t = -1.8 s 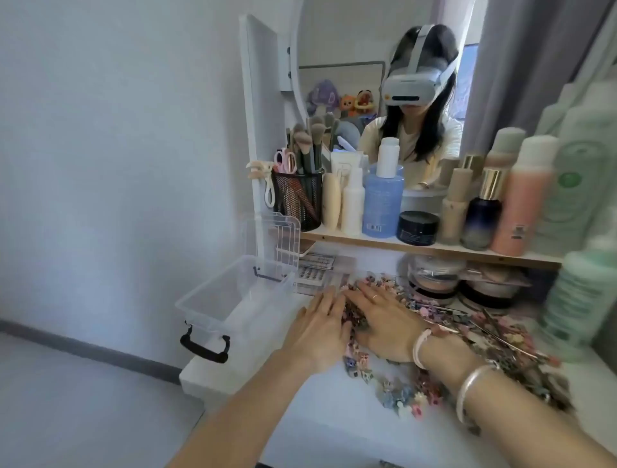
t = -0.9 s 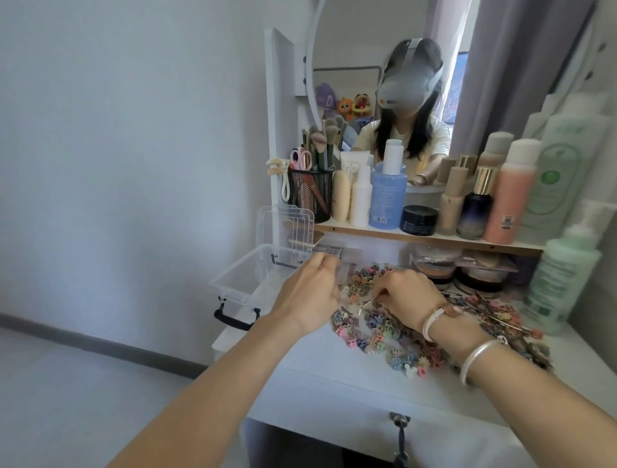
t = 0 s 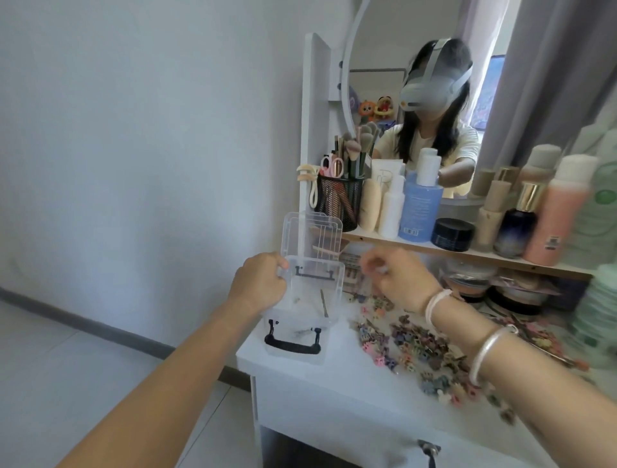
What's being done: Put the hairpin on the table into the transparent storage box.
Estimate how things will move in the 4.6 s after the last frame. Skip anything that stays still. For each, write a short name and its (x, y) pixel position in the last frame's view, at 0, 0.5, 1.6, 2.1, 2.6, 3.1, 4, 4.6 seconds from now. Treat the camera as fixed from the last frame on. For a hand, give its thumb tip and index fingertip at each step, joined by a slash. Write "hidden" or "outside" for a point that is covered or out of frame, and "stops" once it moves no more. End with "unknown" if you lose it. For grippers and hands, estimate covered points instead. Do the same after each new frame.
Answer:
transparent storage box with black latches: (305, 304) (314, 305) (321, 309) (318, 310) (312, 305) (322, 307) (330, 305) (339, 307)
small pink hair clip: hidden hidden (371, 342) (351, 259) hidden hidden hidden hidden
pink decorated hairpin: hidden hidden hidden hidden (353, 299) (352, 265) hidden hidden
left hand: (273, 274)/(285, 261) (284, 274)/(295, 263) (293, 274)/(300, 268) (289, 275)/(297, 266) (283, 269)/(289, 263) (295, 270)/(301, 264) (304, 268)/(309, 263) (312, 269)/(317, 263)
right hand: (369, 269)/(354, 262) (367, 316)/(359, 318) (368, 337)/(359, 336) (354, 264)/(346, 253) (352, 301)/(346, 296) (337, 255)/(332, 253) (378, 320)/(369, 317) (372, 253)/(367, 255)

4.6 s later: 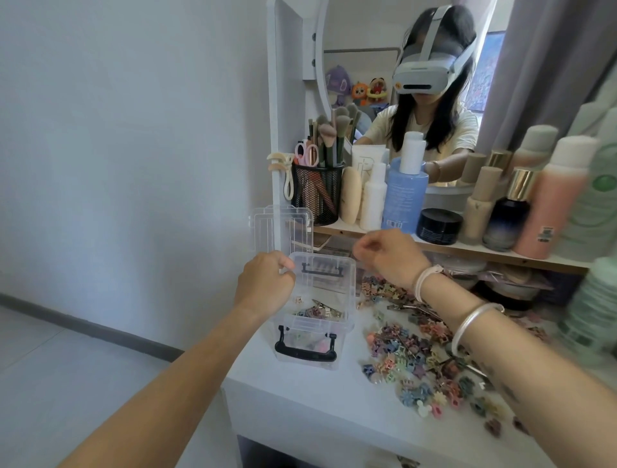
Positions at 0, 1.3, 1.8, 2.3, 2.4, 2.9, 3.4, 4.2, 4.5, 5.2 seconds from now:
transparent storage box with black latches: (315, 308) (306, 309) (321, 308) (328, 304) (326, 303) (329, 303) (330, 305) stops
small pale hair clip: hidden hidden hidden hidden (371, 285) (351, 251) hidden hidden hidden hidden
left hand: (284, 268)/(291, 261) (274, 270)/(284, 264) (292, 267)/(297, 261) (298, 263)/(304, 257) (298, 263)/(304, 257) (300, 266)/(306, 260) (302, 266)/(307, 261) (305, 266)/(312, 261) stops
right hand: (351, 249)/(345, 251) (342, 317)/(333, 304) (337, 248)/(333, 249) (368, 285)/(364, 278) (370, 288)/(368, 291) (351, 257)/(345, 252) (375, 293)/(372, 290) (340, 264)/(335, 261) (374, 288)/(380, 277) (372, 256)/(366, 248)

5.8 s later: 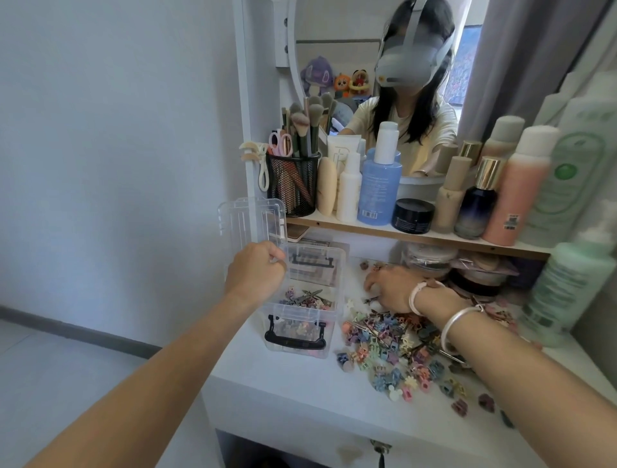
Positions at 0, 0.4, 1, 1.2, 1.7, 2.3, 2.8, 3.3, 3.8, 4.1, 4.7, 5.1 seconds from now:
transparent storage box with black latches: (306, 297) (305, 299) (309, 298) (309, 299) (308, 297) (302, 298) (314, 295) (316, 291) (317, 293) (318, 293) stops
silver metal hairpin: (371, 299) (371, 299) (362, 296) (358, 301) (321, 263) hidden hidden hidden hidden hidden hidden hidden
left hand: (277, 257)/(284, 255) (278, 257)/(285, 252) (279, 258)/(287, 253) (279, 257)/(287, 254) (281, 257)/(289, 252) (272, 258)/(281, 254) (285, 254)/(293, 251) (288, 250)/(297, 248) (289, 253)/(298, 250) stops
right hand: (383, 289)/(363, 285) (375, 266)/(363, 273) (373, 295)/(351, 290) (362, 301)/(356, 294) (323, 256)/(313, 249) (355, 293)/(350, 289) (371, 245)/(360, 242) (363, 272)/(358, 265) (353, 237)/(345, 227) (379, 254)/(366, 239) (366, 291)/(377, 293) (371, 262)/(362, 254)

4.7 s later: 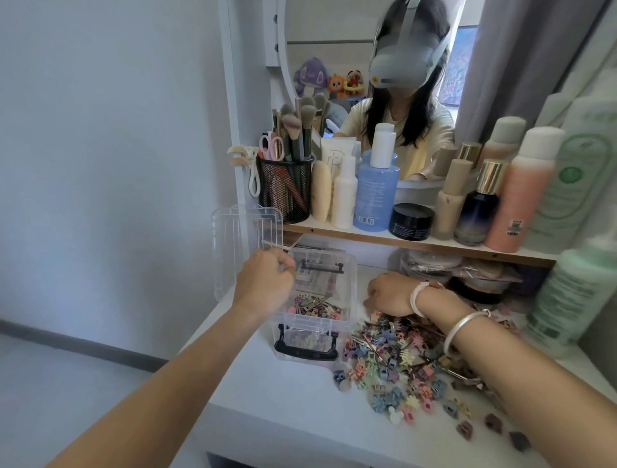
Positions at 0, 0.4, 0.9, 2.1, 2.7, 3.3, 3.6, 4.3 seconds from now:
transparent storage box with black latches: (315, 305) (317, 307) (317, 306) (321, 308) (322, 309) (320, 315) (318, 311) (304, 316)
dark metal hairpin: hidden hidden hidden hidden (382, 297) (308, 281) hidden hidden
left hand: (285, 263)/(293, 260) (286, 263)/(294, 260) (287, 262)/(295, 260) (290, 266)/(299, 263) (293, 264)/(300, 263) (290, 270)/(298, 264) (284, 272)/(295, 266) (271, 274)/(281, 266)
right hand: (364, 301)/(374, 302) (369, 270)/(359, 262) (375, 283)/(365, 264) (391, 270)/(372, 264) (397, 298)/(384, 293) (338, 284)/(295, 269) (376, 308)/(365, 293) (368, 330)/(357, 317)

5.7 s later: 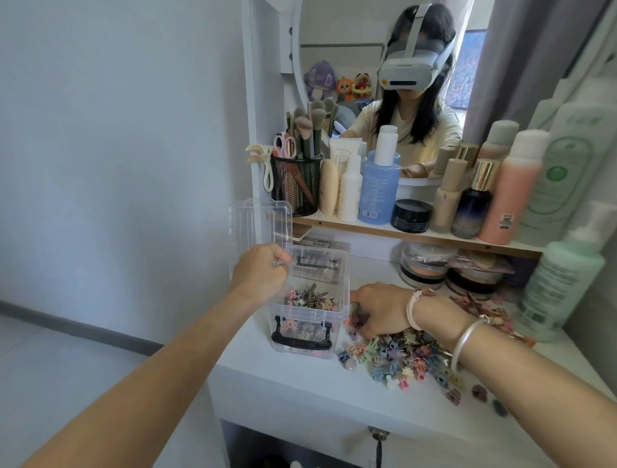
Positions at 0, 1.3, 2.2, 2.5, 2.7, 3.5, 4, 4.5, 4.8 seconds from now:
small blue claw clip: (343, 357) (343, 357) (343, 357) (343, 357) (343, 357) (317, 270) hidden hidden hidden
small green hair clip: hidden hidden hidden hidden hidden (355, 322) (355, 318) (362, 299) (319, 269)
right hand: (360, 333)/(337, 304) (332, 364)/(328, 324) (319, 278)/(307, 269) (357, 336)/(357, 318) (348, 358)/(337, 324) (317, 272)/(310, 263) (366, 326)/(346, 309) (363, 299)/(355, 296) (319, 272)/(310, 262)

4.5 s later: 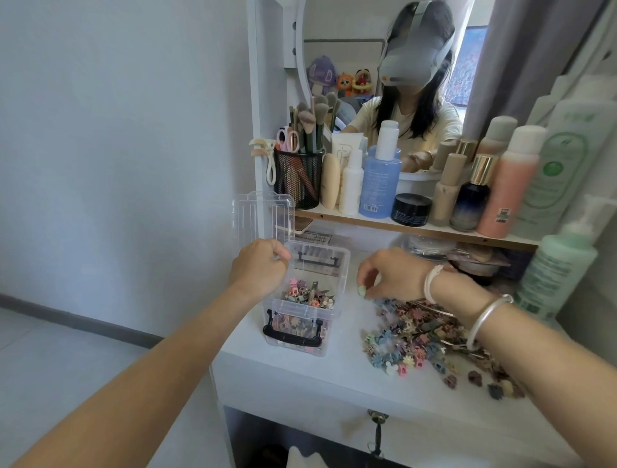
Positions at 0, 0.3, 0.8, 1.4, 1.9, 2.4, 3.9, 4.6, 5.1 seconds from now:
transparent storage box with black latches: (306, 296) (312, 298) (316, 294) (319, 294) (318, 299) (316, 300) (313, 304) (322, 309) (319, 306)
small green hair clip: (362, 290) (322, 260) hidden hidden hidden hidden hidden hidden hidden
small light blue claw clip: hidden (365, 295) (365, 295) (358, 242) hidden hidden hidden hidden hidden
left hand: (280, 257)/(290, 255) (288, 258)/(298, 255) (290, 255)/(300, 253) (295, 256)/(303, 253) (294, 260)/(303, 258) (291, 261)/(301, 260) (287, 264)/(297, 261) (296, 266)/(307, 263) (291, 265)/(301, 259)
right hand: (364, 290)/(356, 287) (322, 262)/(313, 253) (369, 311)/(353, 280) (356, 243)/(354, 241) (380, 299)/(357, 263) (372, 333)/(351, 320) (370, 365)/(344, 340) (332, 281)/(321, 276) (377, 376)/(351, 322)

